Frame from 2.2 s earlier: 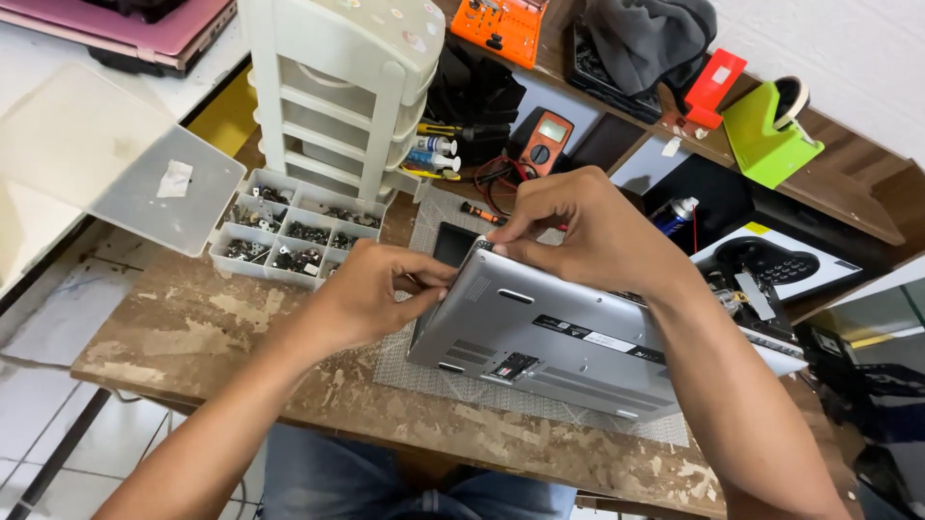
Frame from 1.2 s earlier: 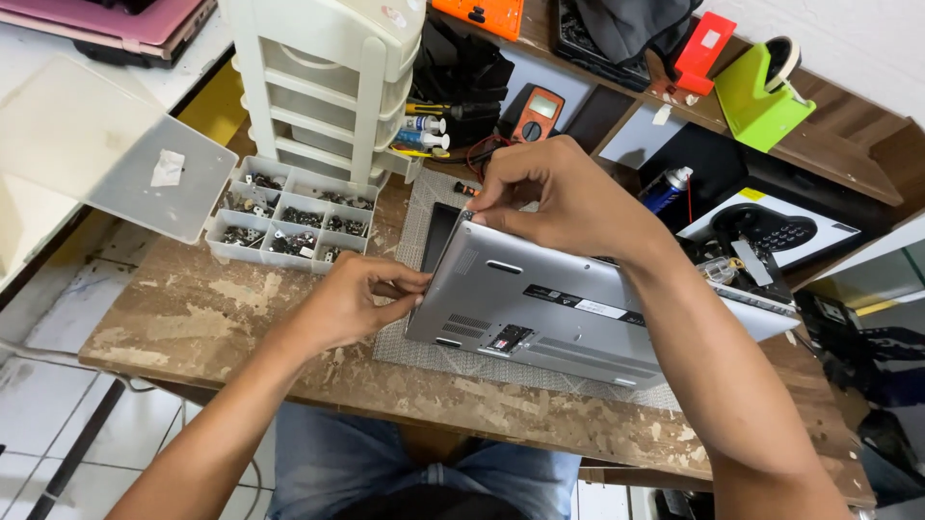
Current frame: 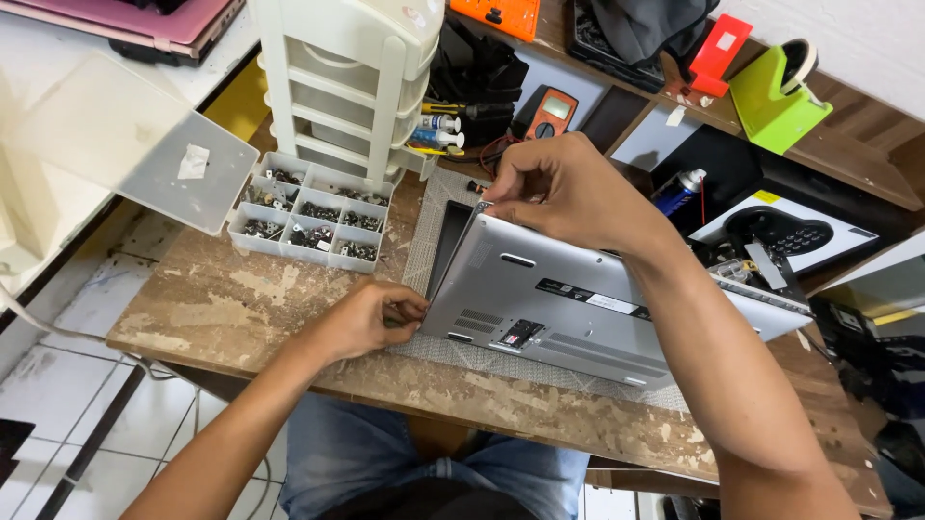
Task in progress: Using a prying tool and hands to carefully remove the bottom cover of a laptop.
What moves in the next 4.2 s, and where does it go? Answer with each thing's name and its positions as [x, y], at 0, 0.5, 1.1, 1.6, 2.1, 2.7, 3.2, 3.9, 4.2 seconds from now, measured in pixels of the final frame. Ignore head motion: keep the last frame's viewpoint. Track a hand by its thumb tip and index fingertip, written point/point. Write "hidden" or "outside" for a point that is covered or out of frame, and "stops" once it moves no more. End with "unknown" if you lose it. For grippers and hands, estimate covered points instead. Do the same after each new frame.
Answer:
silver laptop: [584, 311] [588, 309] [600, 297] [604, 296] [598, 283] [554, 281] [538, 290] stops
left hand: [420, 334]/[431, 317] [411, 327]/[432, 306] [515, 260]/[528, 211] [528, 227]/[533, 208] [530, 191]/[533, 179] [497, 178]/[502, 173] [485, 197]/[484, 187] [482, 205]/[479, 200] [484, 202]/[482, 197]
right hand: [484, 216]/[488, 204] [491, 218]/[491, 201] [679, 276]/[652, 241] [765, 291]/[751, 287] [736, 254]/[734, 254] [662, 226]/[668, 226] [638, 227]/[642, 240] [638, 232]/[644, 249] [638, 232]/[644, 250]

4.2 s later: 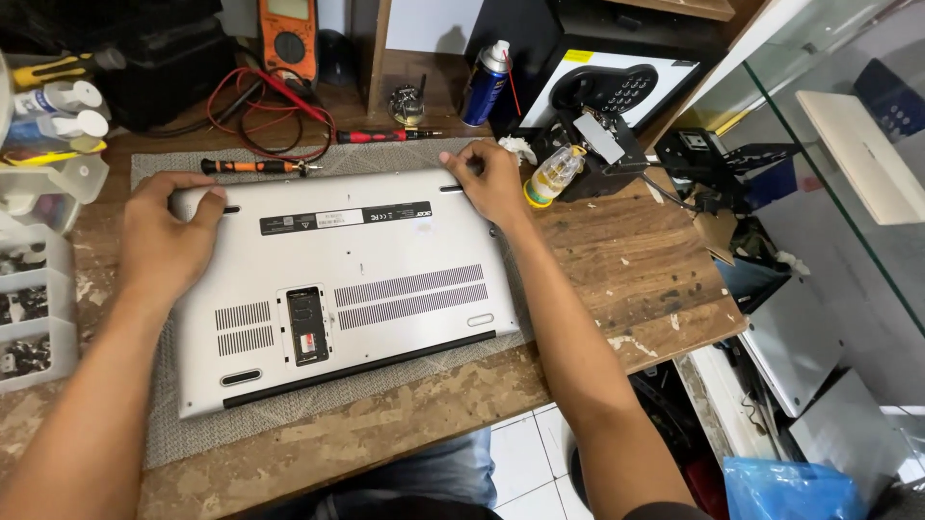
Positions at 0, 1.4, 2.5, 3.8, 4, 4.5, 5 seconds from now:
silver laptop: [341, 283] [345, 279] [339, 272] [326, 266] stops
left hand: [215, 193]/[213, 184] [198, 195]/[191, 175] [170, 222]/[172, 205] [202, 241]/[183, 222] [200, 241]/[175, 219] [194, 238]/[168, 219] [194, 234]/[172, 229]
right hand: [443, 155]/[460, 174] [453, 187]/[473, 194] [434, 160]/[458, 177] [481, 209]/[478, 210] [478, 203]/[485, 214] [469, 190]/[499, 216] [465, 182]/[494, 216]

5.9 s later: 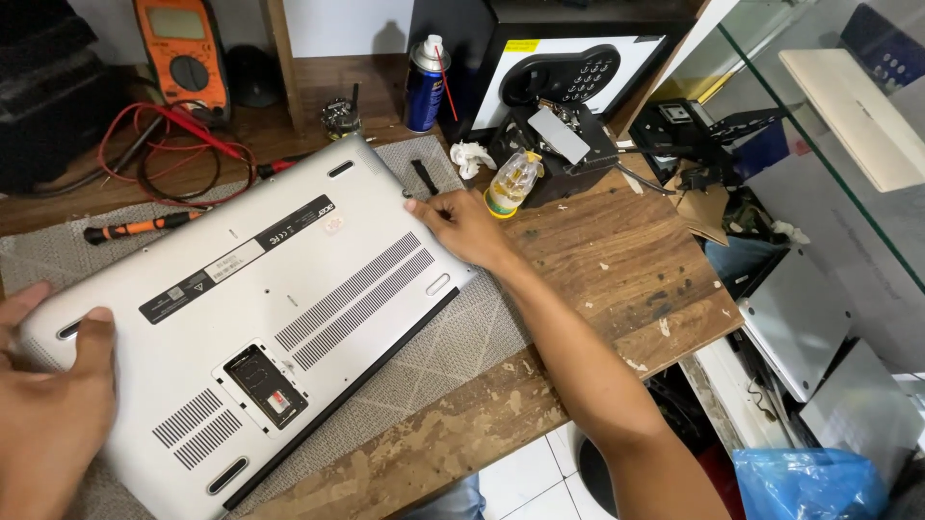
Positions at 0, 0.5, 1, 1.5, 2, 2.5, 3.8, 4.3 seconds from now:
left hand: [95, 314]/[43, 287] [242, 314]/[205, 262] [460, 295]/[478, 272] [473, 305]/[487, 283] [481, 300]/[469, 294] [481, 300]/[463, 295] [449, 333]/[465, 295] [450, 335]/[463, 298]
right hand: [405, 204]/[444, 238] [410, 211]/[445, 238] [428, 195]/[451, 235] [442, 195]/[444, 246] [430, 239]/[463, 254] [428, 242]/[453, 254] [493, 311]/[492, 328] [478, 318]/[473, 335]

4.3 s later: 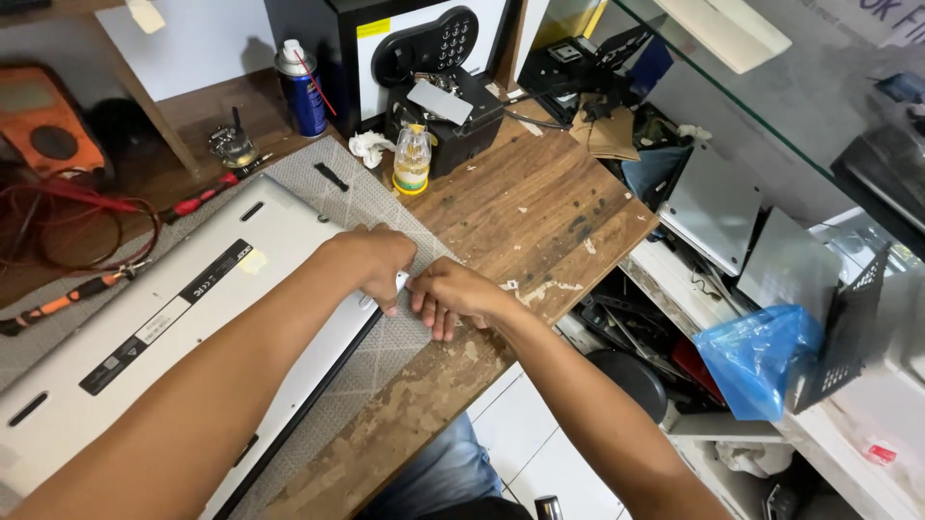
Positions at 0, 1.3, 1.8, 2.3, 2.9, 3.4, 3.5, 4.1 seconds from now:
silver laptop: [195, 354] [187, 360] [196, 364] [200, 395] [205, 380] [213, 374] [214, 375] [219, 363]
left hand: [390, 315]/[395, 278] [387, 317]/[398, 279] [388, 312]/[398, 278] [309, 254]/[314, 236] [65, 475]/outside [28, 459]/outside [25, 457]/outside [16, 409]/outside
right hand: [409, 291]/[411, 308] [397, 303]/[404, 321] [396, 302]/[405, 322] [400, 292]/[405, 315] [271, 213]/[278, 205] [267, 211]/[278, 201] [268, 211]/[278, 201] [294, 204]/[309, 208]

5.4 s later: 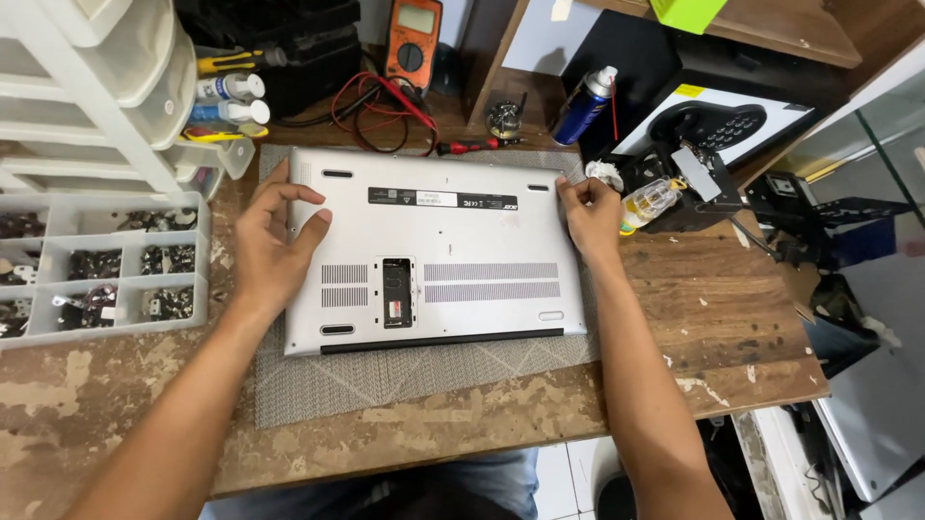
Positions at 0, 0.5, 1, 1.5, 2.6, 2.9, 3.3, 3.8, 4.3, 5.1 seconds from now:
silver laptop: [432, 251] [434, 248] [434, 249] [431, 265] [426, 263] [428, 265] [428, 265] [428, 265] [415, 265] [413, 251]
small metal prying tool: hidden hidden hidden hidden hidden [532, 77] [547, 94] [488, 194] [593, 311] [603, 340]
left hand: [325, 217]/[318, 203] [324, 216]/[318, 203] [323, 216]/[316, 202] [326, 218]/[321, 205] [324, 211]/[326, 208] [326, 210]/[329, 208] [339, 214]/[344, 212] [359, 253]/[367, 245] [464, 346]/[468, 327] [577, 339]/[592, 323]
right hand: [564, 181]/[567, 196] [570, 176]/[572, 192] [563, 180]/[567, 195] [548, 176]/[557, 167] [515, 106]/[507, 101] [534, 76]/[531, 73] [559, 90]/[554, 86] [503, 192]/[498, 189] [590, 315]/[600, 309] [605, 343]/[603, 338]

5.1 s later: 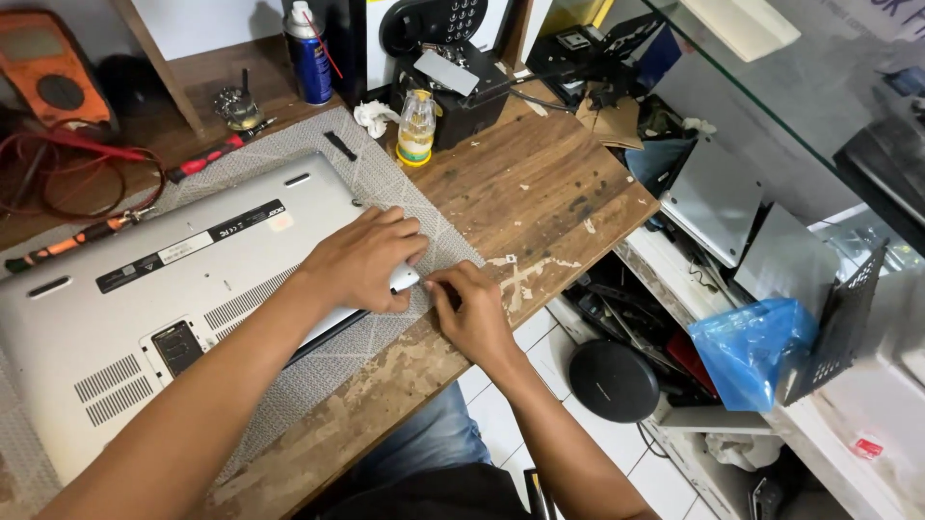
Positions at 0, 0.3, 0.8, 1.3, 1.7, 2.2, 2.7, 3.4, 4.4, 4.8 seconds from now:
small metal prying tool: [425, 282] [424, 279] [412, 289] [408, 289] [405, 289] [409, 287] [400, 293] [402, 289] hidden hidden
left hand: [399, 295]/[408, 272] [396, 296]/[404, 274] [404, 268]/[403, 268] [411, 269]/[406, 269] [378, 311]/[409, 269] [378, 316]/[406, 272] [379, 315]/[407, 275] [382, 314]/[410, 271] [384, 311]/[418, 271] [390, 302]/[411, 277]
right hand: [427, 284]/[424, 280] [427, 282]/[425, 280] [412, 293]/[412, 290] [416, 293]/[414, 291] [412, 289]/[411, 289] [411, 288]/[413, 289] [403, 294]/[409, 293] [406, 292]/[408, 291] [408, 294]/[405, 295] [398, 298]/[401, 296]

